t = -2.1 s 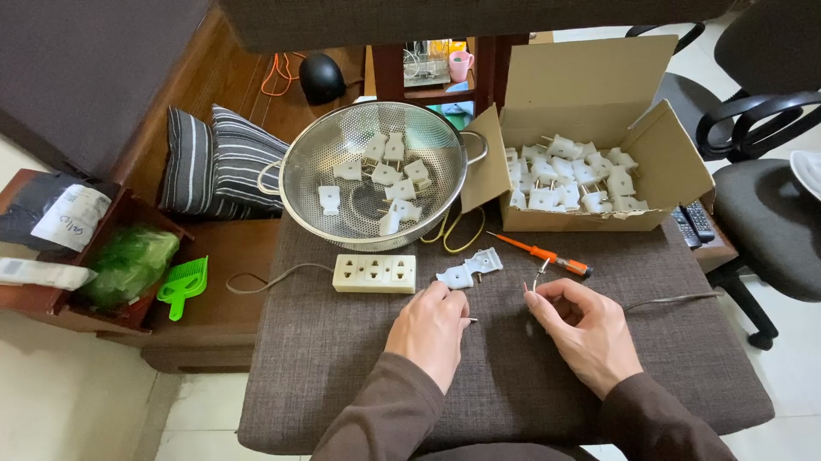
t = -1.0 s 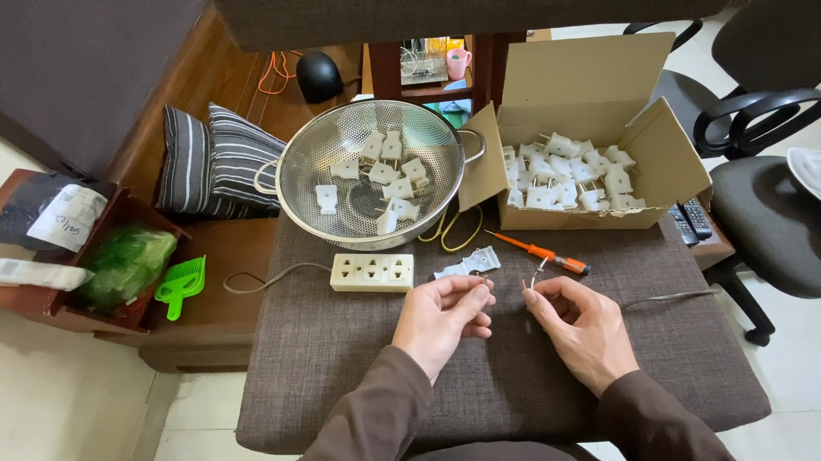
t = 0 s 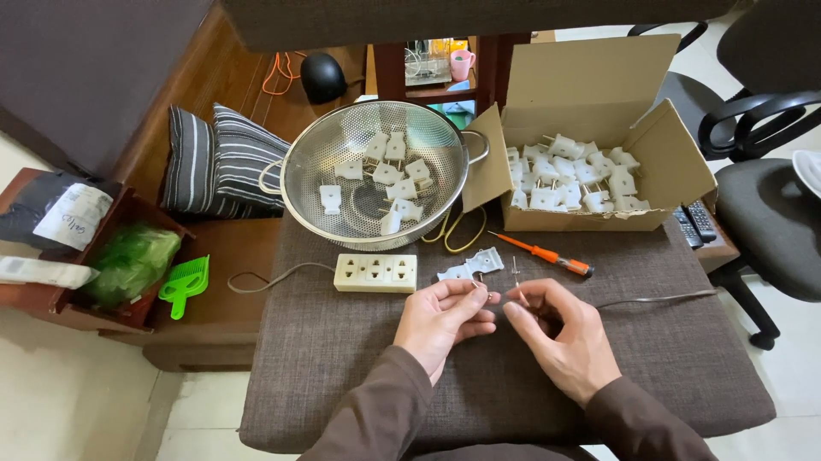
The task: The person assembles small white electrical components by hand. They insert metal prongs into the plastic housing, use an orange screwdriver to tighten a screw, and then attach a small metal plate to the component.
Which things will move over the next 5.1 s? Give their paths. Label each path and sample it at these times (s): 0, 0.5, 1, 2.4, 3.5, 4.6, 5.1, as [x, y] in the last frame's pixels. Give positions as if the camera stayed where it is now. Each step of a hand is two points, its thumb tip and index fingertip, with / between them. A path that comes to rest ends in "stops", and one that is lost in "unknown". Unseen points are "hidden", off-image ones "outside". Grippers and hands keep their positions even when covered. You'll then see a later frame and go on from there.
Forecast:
small metal plug prong: [480, 284] [486, 289] [489, 291] [476, 279] [480, 281] [468, 231] [477, 236]
gray electrical cord with pronged end: [616, 302] [615, 301] [613, 300] [616, 295] [616, 298] [645, 278] [639, 282]
left hand: [487, 290]/[486, 290] [491, 294]/[490, 290] [494, 300]/[492, 295] [481, 289]/[480, 285] [480, 292]/[474, 285] [476, 237]/[473, 230] [486, 240]/[484, 232]
right hand: [510, 309]/[510, 305] [507, 312]/[507, 309] [503, 307]/[504, 308] [518, 299]/[522, 312] [510, 305]/[517, 316] [520, 254]/[524, 263] [514, 268]/[518, 274]

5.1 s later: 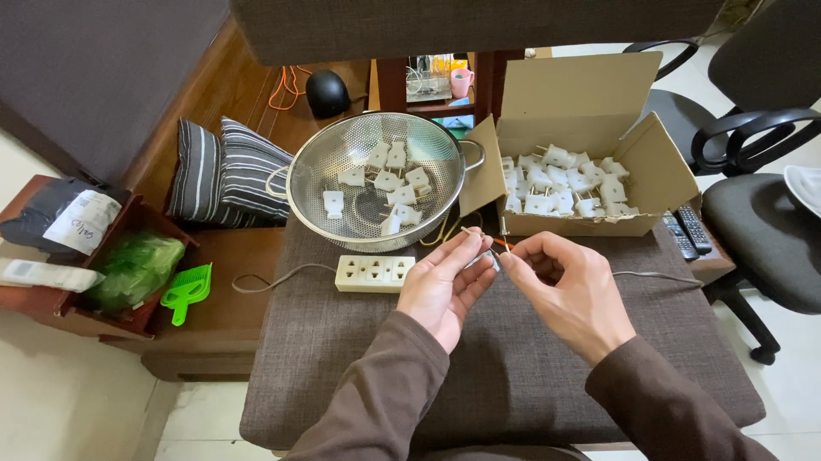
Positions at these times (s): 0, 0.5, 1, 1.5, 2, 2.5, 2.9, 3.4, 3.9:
gray electrical cord with pronged end: [621, 273] [622, 275] [616, 274] [609, 271] [606, 266] [605, 273] [605, 276] [610, 285] [610, 286]
left hand: [479, 237]/[478, 231] [483, 241]/[481, 235] [482, 244]/[480, 242] [481, 245]/[482, 243] [483, 248]/[481, 244] [479, 246]/[480, 244] [483, 246]/[487, 245] [481, 254]/[483, 253] [483, 256]/[484, 253]
right hand: [505, 262]/[510, 268] [507, 265]/[509, 271] [502, 269]/[506, 274] [495, 265]/[499, 265] [496, 263]/[498, 260] [495, 252]/[493, 262] [492, 258]/[493, 271] stops

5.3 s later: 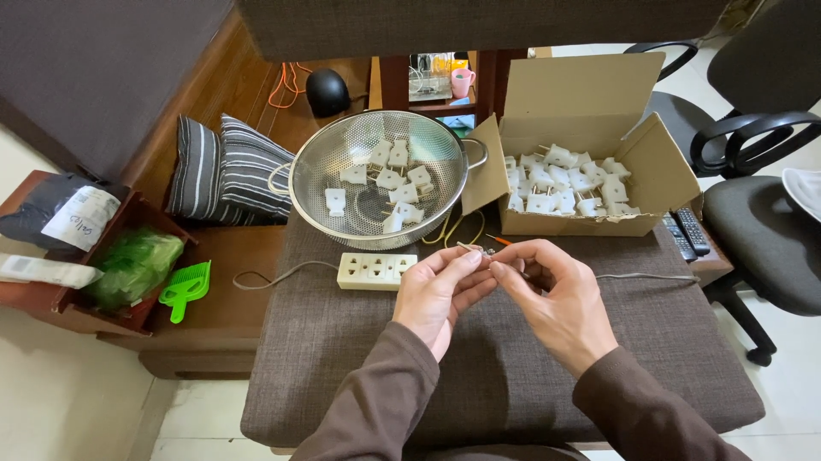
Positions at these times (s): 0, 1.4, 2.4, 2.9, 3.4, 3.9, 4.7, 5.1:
small metal plug prong: [468, 248] [470, 242] [478, 261] [472, 267] [469, 261] [474, 265] [477, 265] [482, 269]
gray electrical cord with pronged end: [605, 275] [608, 274] [630, 278] [552, 301] [549, 292] [560, 289] [553, 290] [552, 294]
orange screwdriver: [504, 241] [504, 241] [504, 241] [541, 249] [537, 253] [563, 255] [557, 257] [555, 259]
left hand: [479, 254]/[480, 251] [480, 248]/[483, 245] [486, 268]/[490, 266] [480, 274]/[484, 273] [477, 270]/[480, 267] [481, 273]/[484, 271] [482, 273]/[485, 272] [487, 276]/[487, 275]
right hand: [495, 271]/[493, 258] [499, 269]/[506, 244] [530, 260]/[532, 247] [554, 265]/[559, 255] [577, 253]/[568, 253] [588, 240]/[587, 255] [575, 239]/[577, 255] [569, 244]/[574, 258]

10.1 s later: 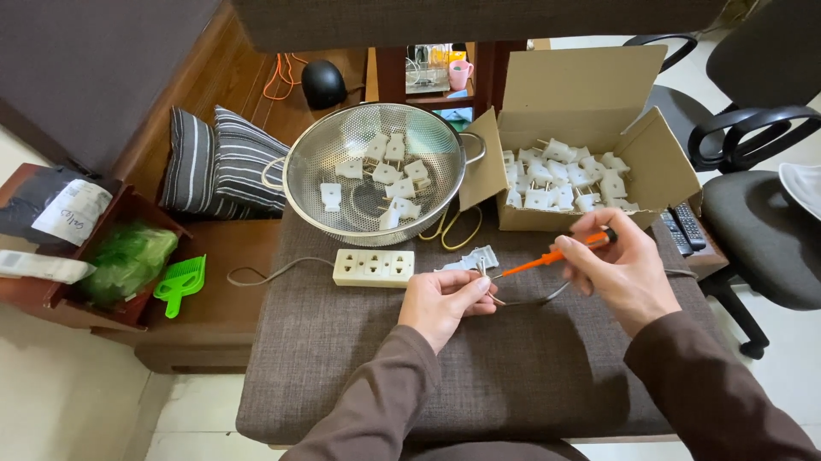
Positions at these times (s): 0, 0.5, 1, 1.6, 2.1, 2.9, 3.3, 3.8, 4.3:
gray electrical cord with pronged end: [563, 287] [561, 287] [562, 288] [565, 286] [565, 288] [560, 288] [562, 287] [554, 291] [546, 293]
orange screwdriver: [553, 256] [552, 256] [551, 256] [553, 259] [552, 263] [549, 270] [547, 269] stops
left hand: [488, 282]/[493, 290] [487, 280]/[494, 289] [487, 280]/[493, 288] [485, 279]/[492, 286] [484, 277]/[490, 283] [482, 272]/[487, 275] [482, 273]/[488, 277] [479, 270]/[483, 267] [477, 268]/[480, 266]
right hand: [559, 241]/[578, 238] [556, 237]/[573, 248] [565, 232]/[576, 243] [562, 240]/[577, 264] [564, 243]/[578, 266] [552, 270]/[556, 284] [549, 263]/[556, 284] [545, 256]/[544, 272] [544, 263]/[548, 288]

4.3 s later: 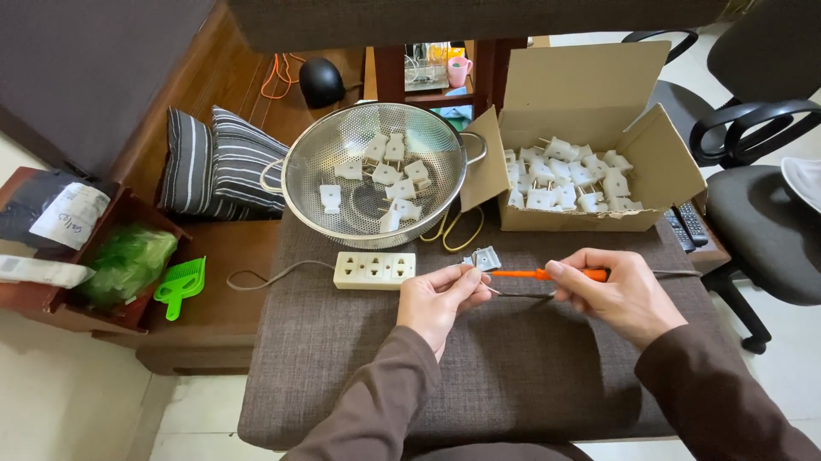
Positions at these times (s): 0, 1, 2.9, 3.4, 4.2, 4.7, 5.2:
small metal plug prong: [475, 265] [475, 264] [468, 262] [470, 263] [474, 265] [479, 275] [490, 283]
gray electrical cord with pronged end: [550, 296] [573, 282] [567, 276] [570, 276] [615, 271] [606, 281] [611, 287]
orange screwdriver: [545, 274] [561, 246] stops
left hand: [480, 272]/[482, 269] [481, 274]/[482, 271] [473, 268]/[473, 267] [474, 269]/[474, 269] [480, 274]/[477, 272] [486, 280]/[483, 274] [500, 296]/[484, 271]
right hand: [548, 266]/[552, 291] [574, 254]/[569, 238] [517, 24]/[529, 39] unknown

